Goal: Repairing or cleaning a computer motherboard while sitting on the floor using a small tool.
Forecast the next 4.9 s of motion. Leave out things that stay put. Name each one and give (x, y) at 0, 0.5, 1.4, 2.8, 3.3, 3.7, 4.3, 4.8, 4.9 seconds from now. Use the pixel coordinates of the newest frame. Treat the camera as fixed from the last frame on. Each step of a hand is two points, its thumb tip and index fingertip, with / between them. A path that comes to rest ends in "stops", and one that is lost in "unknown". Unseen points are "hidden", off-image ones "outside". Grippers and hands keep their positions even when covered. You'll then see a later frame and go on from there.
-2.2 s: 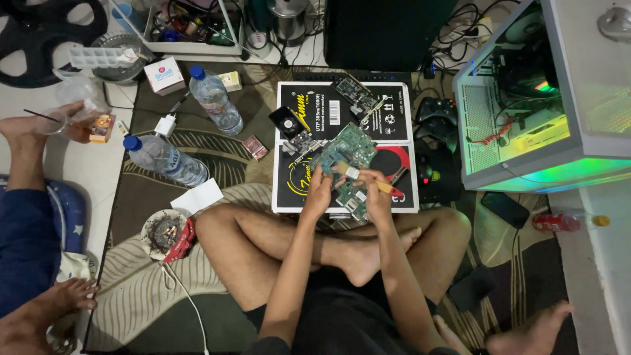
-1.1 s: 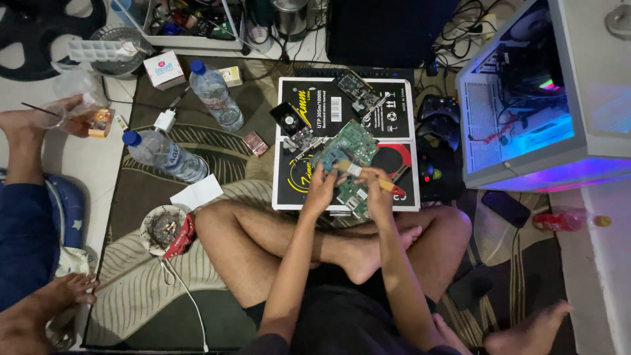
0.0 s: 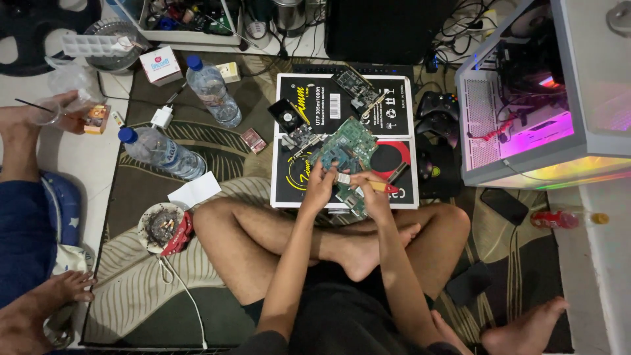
right hand: (357, 178)/(351, 177) (368, 172)/(359, 169) (370, 173)/(360, 171) (366, 173)/(357, 172) (371, 171)/(361, 168) (371, 171)/(361, 168) (368, 171)/(360, 169) (368, 172)/(360, 169) (365, 173)/(355, 174)

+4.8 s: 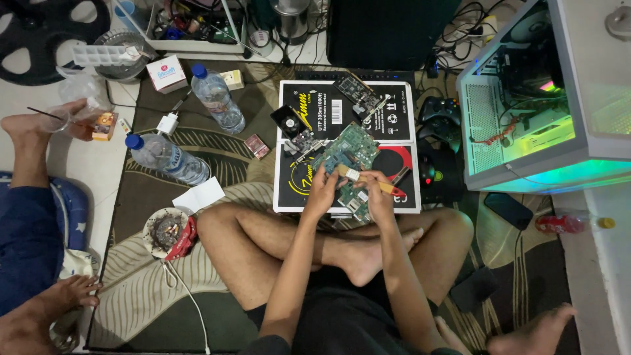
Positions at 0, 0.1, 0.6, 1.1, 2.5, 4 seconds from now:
right hand: (370, 175)/(361, 172) (367, 177)/(357, 178) (374, 173)/(364, 170) (371, 175)/(361, 172) (363, 177)/(355, 177) (362, 179)/(351, 182)

